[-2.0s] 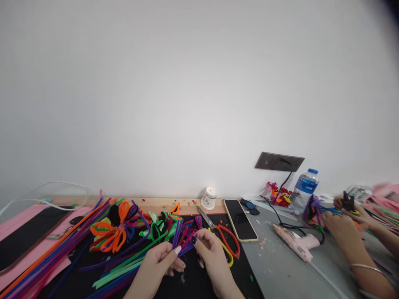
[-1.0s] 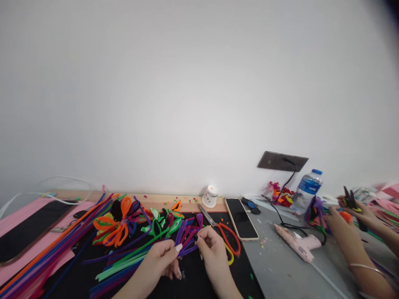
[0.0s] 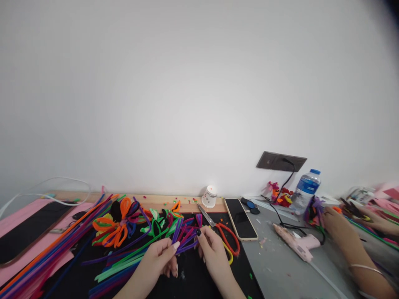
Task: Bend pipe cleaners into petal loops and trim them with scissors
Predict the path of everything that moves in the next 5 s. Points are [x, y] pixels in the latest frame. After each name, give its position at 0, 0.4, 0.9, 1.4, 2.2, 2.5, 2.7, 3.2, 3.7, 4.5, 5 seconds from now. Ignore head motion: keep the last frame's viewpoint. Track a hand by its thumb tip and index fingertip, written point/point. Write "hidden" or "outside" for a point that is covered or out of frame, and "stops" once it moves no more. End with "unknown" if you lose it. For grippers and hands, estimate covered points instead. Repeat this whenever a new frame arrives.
purple pipe cleaner bundle: [183, 241] [185, 243] [183, 245] [183, 253] [182, 259] [182, 261] [183, 265] [184, 262] stops
left hand: [181, 241]/[172, 256] [186, 247]/[177, 262] [189, 250]/[188, 262] [189, 257]/[193, 275] [189, 262]/[188, 284] [190, 265]/[188, 286] [189, 266]/[183, 292] [190, 261]/[180, 288] [182, 263]/[181, 276] [185, 259]/[184, 280] [182, 260]/[182, 278]
right hand: [199, 232]/[199, 243] [200, 230]/[203, 246] [191, 239]/[190, 254] [184, 251]/[189, 258] [185, 255]/[189, 256] [184, 259]/[188, 257] [184, 260]/[187, 259] [186, 251]/[191, 256] [185, 253]/[190, 254] [182, 254]/[187, 257] [183, 249]/[188, 269]

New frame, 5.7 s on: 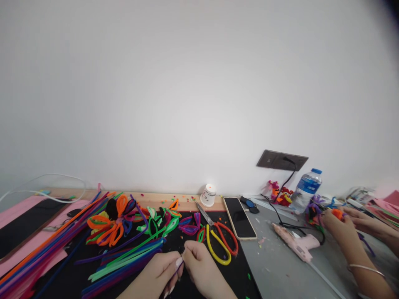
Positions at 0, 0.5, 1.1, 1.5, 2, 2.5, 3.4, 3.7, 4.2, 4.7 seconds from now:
red and yellow scissors: [215, 228] [215, 228] [215, 228] [215, 228] [215, 228] [215, 228] [215, 231] [211, 232] [193, 250] [190, 252]
left hand: [184, 254]/[178, 279] [182, 257]/[175, 277] [169, 266]/[178, 270] [173, 263]/[175, 275] [186, 254]/[176, 276] [182, 256]/[177, 275] [170, 236]/[170, 251] [168, 237]/[168, 251] [164, 236]/[167, 243] [162, 238]/[167, 243]
right hand: [182, 251]/[188, 264] [183, 248]/[187, 266] [186, 255]/[188, 265] [184, 256]/[188, 263] [183, 246]/[187, 261] [183, 249]/[184, 267] [223, 244]/[222, 242] [204, 237]/[213, 245] [191, 268]/[200, 258] [189, 270]/[200, 265]

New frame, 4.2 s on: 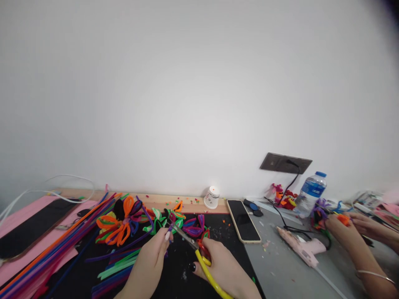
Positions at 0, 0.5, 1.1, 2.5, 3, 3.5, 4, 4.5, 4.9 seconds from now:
purple pipe cleaner bundle: [170, 233] [171, 234] [171, 235] [171, 244] [167, 247] [168, 249] [166, 250] [167, 248] [165, 239]
left hand: [169, 237]/[172, 244] [168, 239]/[173, 244] [169, 239]/[174, 244] [176, 234]/[175, 249] [174, 231]/[173, 246] [174, 232]/[174, 247] [174, 235]/[171, 251] [174, 233]/[176, 240] [169, 238]/[171, 233]
right hand: [196, 269]/[204, 260] [194, 272]/[205, 267] [193, 269]/[205, 269] [196, 271]/[202, 262] [195, 259]/[197, 252] [193, 270]/[201, 264] [193, 273]/[205, 263] [194, 267]/[206, 261] [191, 266]/[203, 267]

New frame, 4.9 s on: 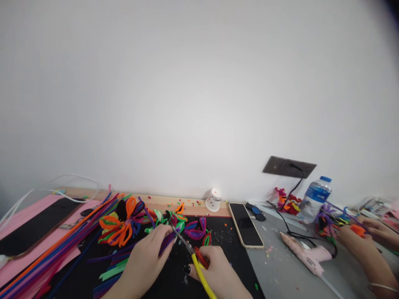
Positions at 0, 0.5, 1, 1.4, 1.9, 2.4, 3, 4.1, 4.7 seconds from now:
purple pipe cleaner bundle: [166, 242] [168, 244] [164, 248] [163, 250] [164, 253] [168, 248] [166, 246] [167, 243] [167, 243]
left hand: [171, 241]/[172, 236] [168, 237]/[173, 237] [176, 236]/[174, 248] [176, 235]/[172, 246] [173, 241]/[173, 242] [168, 247]/[172, 247] [175, 234]/[174, 242] stops
right hand: [192, 270]/[204, 272] [191, 271]/[202, 271] [193, 272]/[205, 269] [193, 274]/[205, 268] [191, 280]/[203, 267] [189, 277]/[198, 265] [192, 276]/[198, 254] [191, 275]/[201, 262] [192, 273]/[202, 263]

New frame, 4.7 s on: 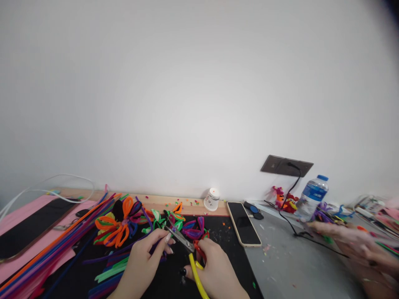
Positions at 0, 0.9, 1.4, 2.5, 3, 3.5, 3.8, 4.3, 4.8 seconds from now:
right hand: [189, 273]/[200, 262] [191, 271]/[201, 269] [191, 272]/[200, 263] [187, 275]/[197, 255] [185, 278]/[195, 254] [185, 274]/[195, 251] [186, 272]/[197, 258] [187, 268]/[195, 251] [188, 268]/[196, 253]

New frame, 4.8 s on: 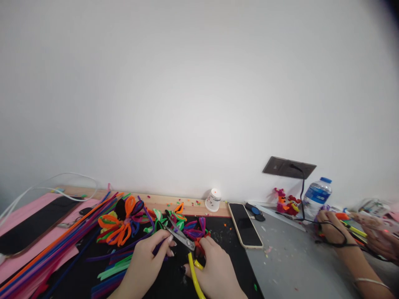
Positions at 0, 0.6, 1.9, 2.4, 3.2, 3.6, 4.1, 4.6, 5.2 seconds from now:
purple pipe cleaner bundle: [165, 244] [165, 245] [181, 263] [191, 260] [186, 250] [185, 250] [183, 252] [175, 257] [179, 257]
red and yellow scissors: [193, 251] [193, 252] [216, 236] stops
left hand: [171, 238]/[173, 246] [172, 239]/[173, 248] [186, 251]/[190, 243] [191, 257]/[190, 271] [184, 249]/[181, 268] [185, 248]/[181, 268] [181, 247]/[169, 269] [182, 251]/[172, 270] [180, 250]/[169, 269]
right hand: [189, 269]/[197, 253] [190, 267]/[202, 264] [196, 255]/[195, 256] [199, 244]/[203, 259] [193, 244]/[192, 257] [193, 245]/[195, 261] [193, 248]/[191, 262] [187, 255]/[186, 269] [188, 255]/[188, 270]

